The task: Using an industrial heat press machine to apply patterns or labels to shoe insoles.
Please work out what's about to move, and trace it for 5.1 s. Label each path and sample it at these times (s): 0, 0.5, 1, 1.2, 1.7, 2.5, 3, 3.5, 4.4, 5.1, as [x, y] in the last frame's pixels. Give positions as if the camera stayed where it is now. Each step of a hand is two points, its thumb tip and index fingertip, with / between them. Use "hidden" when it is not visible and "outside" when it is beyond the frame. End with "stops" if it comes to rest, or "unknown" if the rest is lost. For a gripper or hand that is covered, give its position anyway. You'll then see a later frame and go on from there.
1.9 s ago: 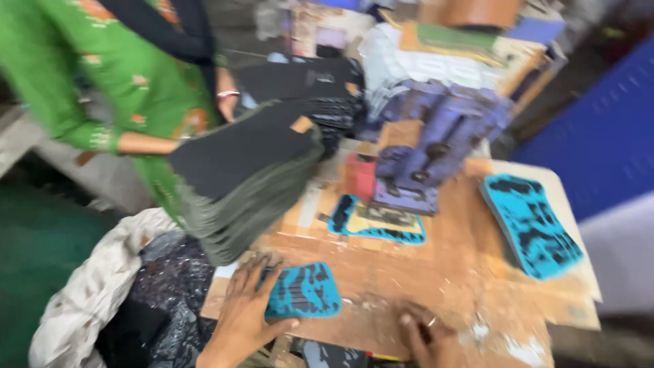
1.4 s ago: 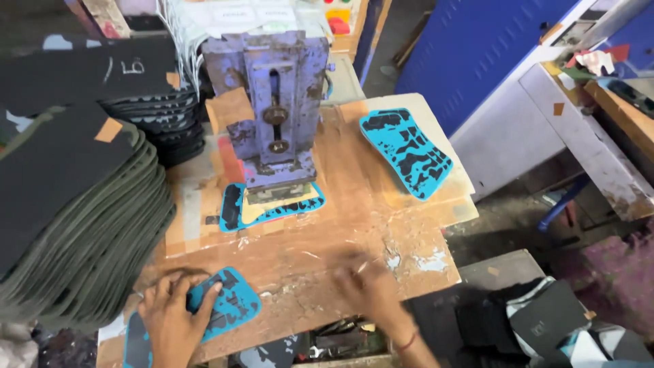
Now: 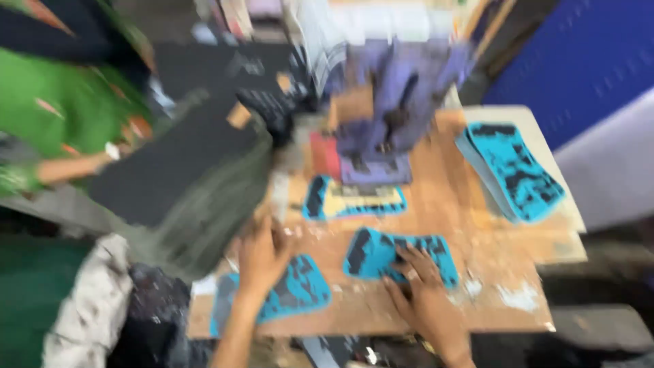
turquoise and black patterned piece: [354, 206] [360, 206] [297, 270] [298, 271] [295, 273] [283, 295] [270, 313] [256, 310] stops
turquoise and black patterned piece: [401, 259] [397, 257] [396, 259] [399, 259] [397, 259] [395, 263] [399, 263] [402, 272] [411, 271] [404, 262]
piece of brown tape: [350, 106] [350, 106] [350, 106] [350, 106] [350, 106] [350, 106] [350, 106] [350, 106] [350, 106] [355, 78]
left hand: [295, 235]/[274, 209] [322, 215]/[310, 221] [269, 277]/[261, 267] [271, 277]/[264, 263] [267, 281]/[265, 258] [252, 305]/[249, 282] [238, 313]/[238, 281] [362, 245]/[363, 218] [356, 274]/[336, 234] [351, 91]/[333, 76]
right hand: [388, 281]/[395, 267] [389, 279]/[393, 266] [387, 280]/[391, 267] [387, 280]/[391, 267] [387, 280]/[390, 267] [388, 281]/[393, 269] [391, 284]/[395, 271] [392, 283]/[397, 279] [398, 281]/[405, 277] [394, 272]/[399, 268]

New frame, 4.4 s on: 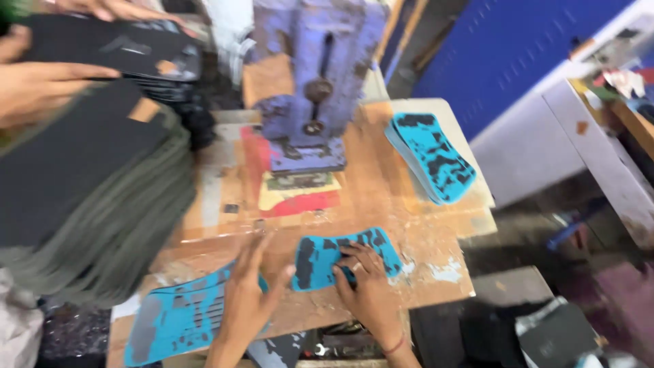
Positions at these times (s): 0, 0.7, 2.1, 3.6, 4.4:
piece of brown tape: [269, 79] [271, 65] [254, 296] [207, 214] [201, 204]
left hand: [290, 268]/[268, 230] [265, 78]/[245, 63] [253, 286]/[250, 273] [218, 210]/[204, 204] [214, 200]/[210, 197]
right hand: [334, 270]/[340, 266] [331, 262]/[334, 258] [261, 282]/[258, 278] [273, 274]/[270, 267] [271, 274]/[268, 267]

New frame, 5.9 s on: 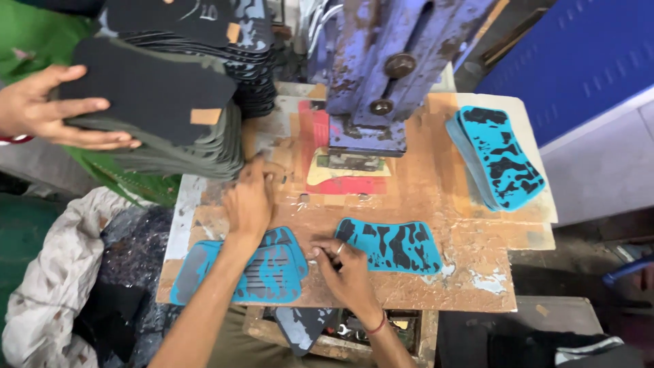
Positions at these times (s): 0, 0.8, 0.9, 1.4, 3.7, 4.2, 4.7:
turquoise and black patterned piece: [240, 274] [240, 274] [240, 274] [240, 274] [262, 250] [280, 237] [298, 223]
left hand: [269, 179]/[264, 157] [275, 190]/[289, 172] [278, 187]/[287, 163] [272, 211]/[268, 180] [286, 285]/[293, 257] unknown
right hand: [318, 250]/[315, 241] [304, 244]/[304, 225] [293, 228]/[293, 204] [290, 210]/[293, 209] [382, 257]/[384, 259] [441, 271]/[446, 279] [406, 263]/[406, 256]

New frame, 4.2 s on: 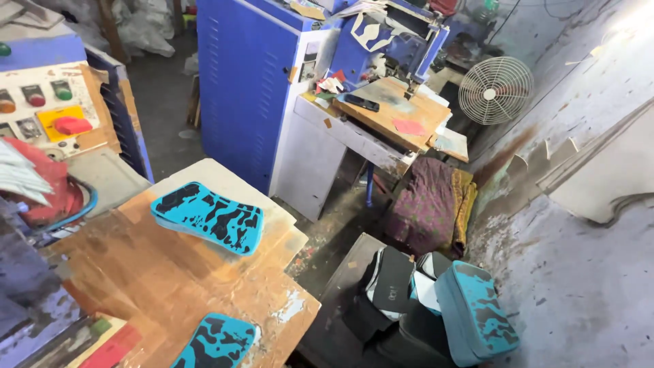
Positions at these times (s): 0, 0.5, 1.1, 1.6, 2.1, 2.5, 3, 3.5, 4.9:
turquoise and black patterned piece: [213, 348] [213, 348] [213, 348] [213, 348] [213, 348] [213, 348] [213, 348] [230, 341] [122, 331]
right hand: [268, 322]/[277, 323] [228, 358]/[220, 353] outside outside outside outside outside outside outside

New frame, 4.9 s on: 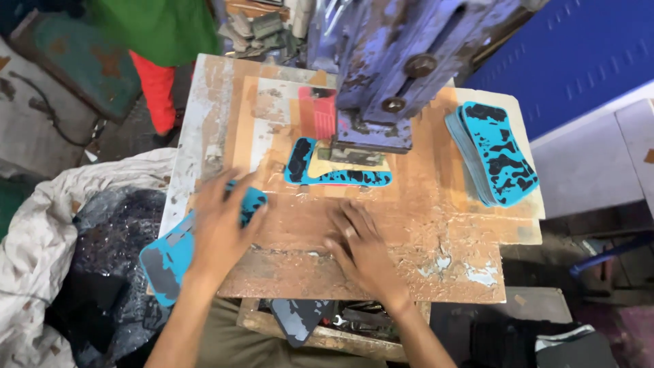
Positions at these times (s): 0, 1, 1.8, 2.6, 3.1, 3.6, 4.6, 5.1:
turquoise and black patterned piece: [194, 240] [229, 152] [213, 170] [213, 170] [213, 170] [213, 170] hidden hidden
turquoise and black patterned piece: [337, 173] [337, 173] [337, 173] [320, 202] [262, 245] [263, 243] [210, 169] [213, 166]
turquoise and black patterned piece: [499, 152] [516, 148] [377, 230] [394, 240] [347, 178] stops
left hand: [265, 209]/[254, 172] [238, 177]/[217, 154] [271, 229]/[259, 202] [281, 209]/[274, 199] [237, 250]/[235, 248] [233, 248]/[231, 254] [188, 181]/[170, 155] [267, 232]/[261, 211]
right hand: [327, 243]/[332, 208] [493, 158]/[519, 147] [369, 252]/[380, 237] [348, 285]/[368, 244] [301, 221]/[313, 183] [348, 275]/[354, 242] unknown

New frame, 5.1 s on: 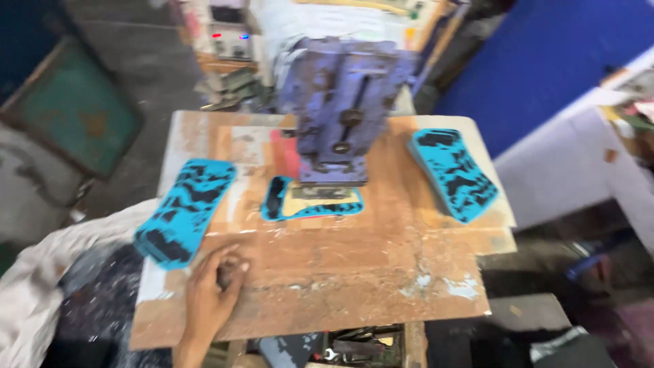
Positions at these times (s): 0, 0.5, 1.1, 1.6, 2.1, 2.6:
turquoise and black patterned piece: [311, 205] [311, 205] [315, 201] [277, 248] [243, 278] [234, 279]
turquoise and black patterned piece: [455, 174] [455, 174] [449, 163] [434, 192] [364, 224] [311, 203]
left hand: [242, 266]/[234, 247] [245, 270]/[238, 251] [280, 198]/[263, 203] [241, 257]/[232, 257] [218, 288]/[207, 295] [207, 286]/[205, 292]

